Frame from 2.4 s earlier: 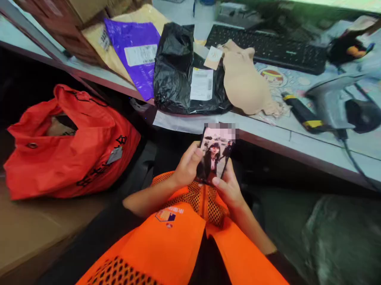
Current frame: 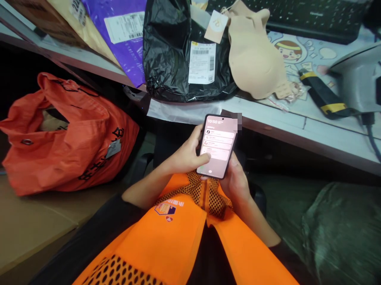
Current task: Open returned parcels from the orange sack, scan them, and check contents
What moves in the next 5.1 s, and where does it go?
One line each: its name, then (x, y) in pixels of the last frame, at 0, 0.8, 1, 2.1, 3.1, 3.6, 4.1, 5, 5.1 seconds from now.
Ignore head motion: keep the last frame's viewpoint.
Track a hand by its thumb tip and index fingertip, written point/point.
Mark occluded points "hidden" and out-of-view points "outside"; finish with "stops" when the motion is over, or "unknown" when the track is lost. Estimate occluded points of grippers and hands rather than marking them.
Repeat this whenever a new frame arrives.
black smartphone: (217, 146) (218, 149) (218, 149) (222, 146) (221, 145) (224, 145) (333, 32) hidden hidden
left hand: (214, 156)/(213, 123) (211, 146)/(214, 125) (211, 143)/(215, 125) (219, 157)/(215, 134) (214, 153)/(215, 132) (213, 145)/(218, 133) unknown
right hand: (230, 155)/(217, 143) (209, 173)/(218, 149) (219, 174)/(219, 147) (220, 167)/(223, 145) (221, 175)/(222, 143) (230, 170)/(233, 140) unknown

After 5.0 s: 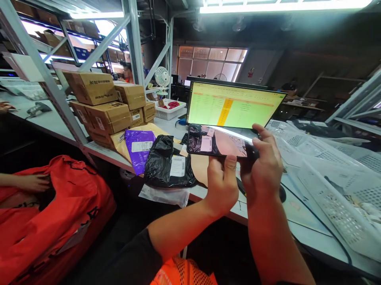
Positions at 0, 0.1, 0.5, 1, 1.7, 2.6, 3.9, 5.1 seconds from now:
black smartphone: (223, 142) (223, 142) (222, 142) (213, 160) (191, 197) (192, 198) (193, 196) (193, 194)
left hand: (235, 153)/(230, 141) (235, 152)/(228, 141) (233, 153)/(227, 143) (199, 162)/(211, 152) (176, 182)/(188, 198) (187, 202)/(192, 193) (184, 197)/(187, 181) (184, 199)/(184, 178)
right hand: (253, 136)/(255, 124) (251, 138)/(254, 125) (248, 140)/(253, 125) (248, 162)/(246, 158) (190, 224)/(192, 199) (194, 219)/(195, 199) (201, 208)/(195, 199) (193, 219)/(195, 197)

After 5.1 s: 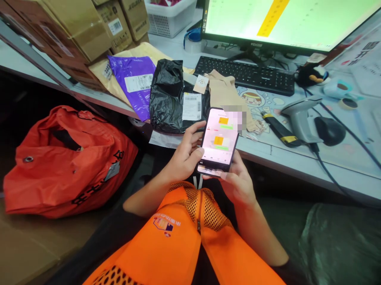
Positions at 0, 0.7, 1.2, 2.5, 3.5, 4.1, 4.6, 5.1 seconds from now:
left hand: (206, 150)/(205, 122) (212, 154)/(205, 124) (216, 163)/(207, 128) (209, 153)/(206, 133) (213, 157)/(207, 134) (210, 157)/(208, 136) (211, 154)/(207, 137) (208, 152)/(206, 136)
right hand: (218, 170)/(220, 145) (221, 165)/(224, 143) (221, 160)/(225, 142) (213, 166)/(222, 146) (217, 166)/(223, 146) (222, 158)/(224, 146) (227, 158)/(224, 147) (222, 167)/(223, 145)

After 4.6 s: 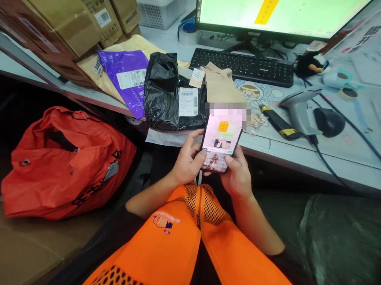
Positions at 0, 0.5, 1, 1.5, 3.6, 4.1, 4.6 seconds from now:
black smartphone: (220, 140) (219, 142) (208, 148) (208, 155) hidden hidden hidden
left hand: (208, 151)/(204, 133) (205, 149)/(203, 132) (187, 134)/(229, 151) (184, 143)/(228, 160) unknown
right hand: (224, 154)/(222, 143) (220, 163)/(221, 141) (219, 160)/(211, 143) (217, 165)/(205, 156) unknown

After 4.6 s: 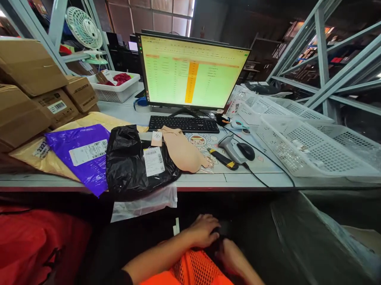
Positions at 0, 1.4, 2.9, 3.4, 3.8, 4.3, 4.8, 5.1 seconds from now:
left hand: (219, 240)/(222, 232) (169, 127)/(166, 122) (170, 131)/(167, 125) stops
right hand: (210, 251)/(222, 257) (242, 151)/(241, 145) unknown

